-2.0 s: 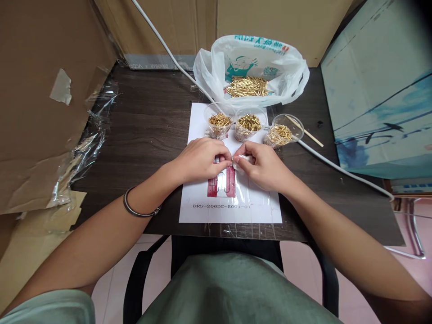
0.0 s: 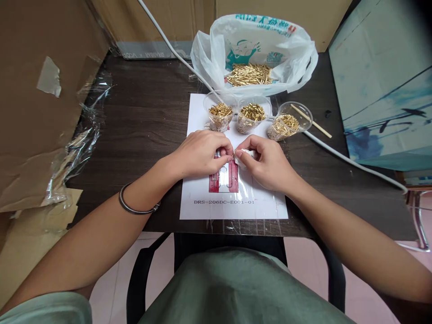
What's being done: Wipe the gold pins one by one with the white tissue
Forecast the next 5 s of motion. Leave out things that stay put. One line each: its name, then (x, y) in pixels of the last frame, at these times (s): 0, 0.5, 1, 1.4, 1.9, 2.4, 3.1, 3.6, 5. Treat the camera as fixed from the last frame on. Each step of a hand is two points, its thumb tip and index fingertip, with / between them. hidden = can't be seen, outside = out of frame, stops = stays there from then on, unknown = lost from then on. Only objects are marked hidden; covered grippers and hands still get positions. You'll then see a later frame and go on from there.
white tissue: (244, 154) (243, 154) (243, 154) (244, 155) (244, 155) (244, 154) (254, 148) hidden hidden
gold pin: (234, 156) (234, 156) (234, 156) (234, 156) (234, 155) (235, 155) (245, 144) hidden hidden
right hand: (239, 153)/(238, 156) (238, 153)/(236, 155) (237, 153)/(237, 157) (238, 154)/(238, 157) (238, 154)/(238, 157) (238, 154)/(237, 156) (249, 147)/(249, 149) (290, 121)/(292, 119) (286, 123)/(284, 119)

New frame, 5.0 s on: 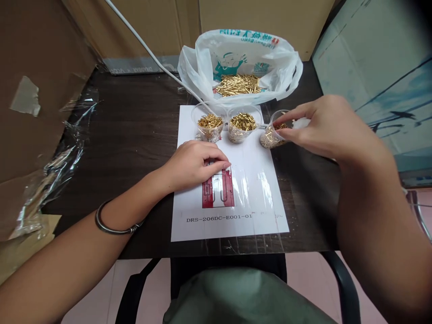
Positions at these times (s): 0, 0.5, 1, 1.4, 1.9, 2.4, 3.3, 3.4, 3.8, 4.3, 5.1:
white tissue: hidden (297, 120) (298, 119) (342, 116) (256, 165) (254, 164) (252, 165) stops
right hand: (277, 132)/(275, 128) (275, 129)/(274, 127) (272, 128)/(274, 126) (303, 107)/(300, 102) (233, 159)/(234, 162) (229, 165)/(225, 164) (232, 164)/(230, 167) (232, 166)/(230, 169) (234, 164)/(233, 167) (238, 165)/(236, 166) (242, 150)/(246, 165)

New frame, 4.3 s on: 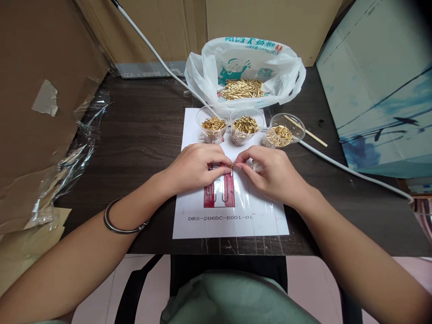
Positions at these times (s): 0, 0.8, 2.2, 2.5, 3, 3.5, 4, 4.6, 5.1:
white tissue: (251, 165) (251, 166) (241, 168) stops
right hand: (240, 165)/(238, 167) (244, 151)/(247, 166) (234, 163)/(233, 164) (233, 161)/(231, 161) (233, 161)/(232, 163) (232, 162)/(230, 161) (232, 163)/(232, 164) (235, 165)/(233, 166) (237, 163)/(234, 163)

